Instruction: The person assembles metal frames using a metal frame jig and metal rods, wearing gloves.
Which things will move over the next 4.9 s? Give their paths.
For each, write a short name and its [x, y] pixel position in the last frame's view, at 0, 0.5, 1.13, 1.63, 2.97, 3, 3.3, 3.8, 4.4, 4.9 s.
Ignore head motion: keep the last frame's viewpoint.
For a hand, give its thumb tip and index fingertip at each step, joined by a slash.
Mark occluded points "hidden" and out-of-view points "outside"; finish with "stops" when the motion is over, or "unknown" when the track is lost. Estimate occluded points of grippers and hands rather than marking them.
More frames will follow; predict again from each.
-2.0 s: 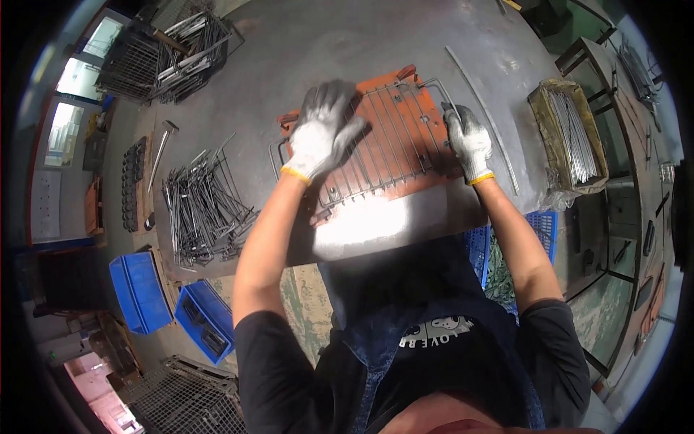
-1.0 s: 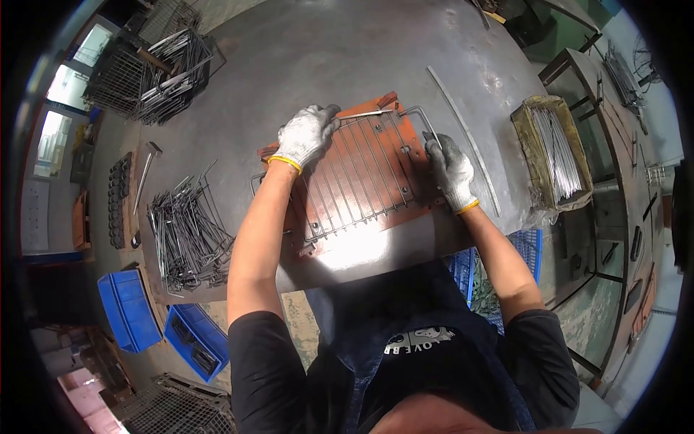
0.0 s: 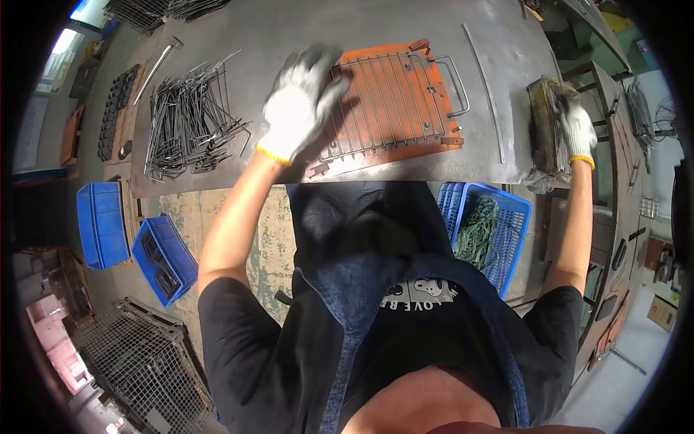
short straight metal rod: hidden [567, 115] [372, 83] [367, 89] hidden hidden hidden hidden hidden hidden
metal rod with bent ends: hidden hidden hidden hidden hidden hidden hidden hidden [344, 34] [448, 80]
left hand: [340, 83]/[327, 49] [281, 111]/[281, 93] [285, 98]/[286, 84] [285, 98]/[286, 85] [276, 101]/[275, 85] [272, 103]/[270, 86] [220, 111]/[219, 103] [175, 132]/[174, 140] [358, 58]/[361, 60] [455, 89]/[448, 97]
right hand: [555, 103]/[558, 95] [565, 108]/[569, 107] [380, 55]/[367, 46] [370, 56]/[357, 48] [347, 48]/[336, 36] [353, 49]/[343, 36] [466, 96]/[464, 77] [435, 135]/[426, 116] [398, 125]/[381, 118] [461, 120]/[454, 114]

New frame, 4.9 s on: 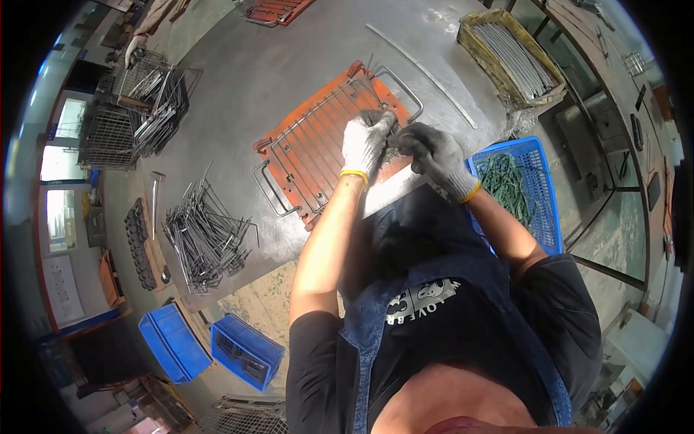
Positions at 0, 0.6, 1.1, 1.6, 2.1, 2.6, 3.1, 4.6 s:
metal rod with bent ends: hidden hidden hidden hidden hidden [202, 243] [232, 186] [283, 184]
left hand: [390, 114]/[390, 123] [376, 104]/[380, 107] [393, 108]/[380, 92] [371, 118]/[356, 103] [198, 229]/[193, 237] [198, 234]/[203, 239] [241, 209]/[254, 196] [300, 188]/[292, 171]
right hand: [408, 141]/[402, 138] [403, 144]/[399, 136] [412, 145]/[412, 140] [403, 149]/[395, 132] [417, 151]/[408, 131] [415, 156]/[407, 140] [346, 214]/[336, 201] [311, 218]/[303, 206]

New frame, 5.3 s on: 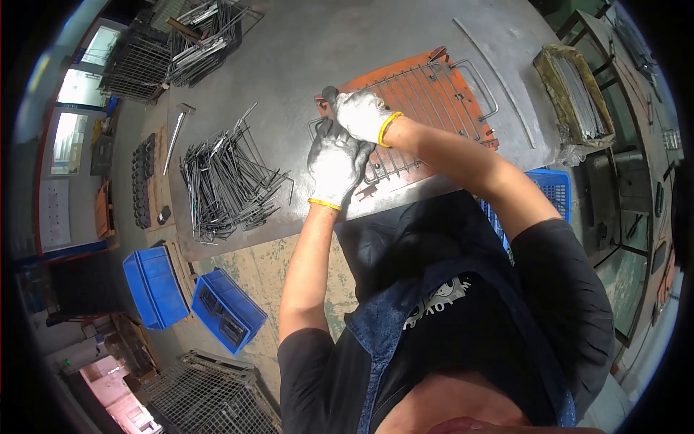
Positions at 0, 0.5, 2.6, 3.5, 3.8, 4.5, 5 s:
orange frame jig with wire rack: [410, 117] [413, 116] outside stops
orange frame jig with wire rack: outside outside outside outside outside outside [330, 18]
left hand: [370, 144]/[360, 127] [331, 143]/[321, 147] [103, 129]/[137, 92] unknown
right hand: [347, 112]/[343, 95] [521, 109]/[522, 94] [654, 99]/[639, 82] unknown

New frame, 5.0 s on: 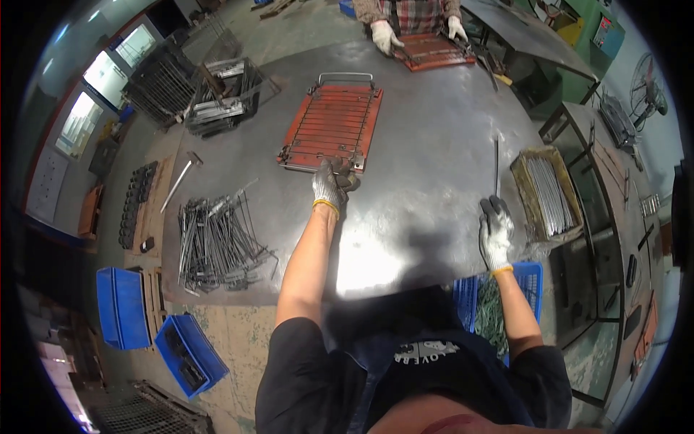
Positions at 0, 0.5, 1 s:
orange frame jig with wire rack: [332, 126] [401, 195] [424, 193]
left hand: [323, 158]/[339, 159] [309, 234]/[327, 232] [312, 229]/[331, 233]
right hand: [486, 217]/[485, 204] [512, 191]/[515, 178] [557, 182]/[563, 182]

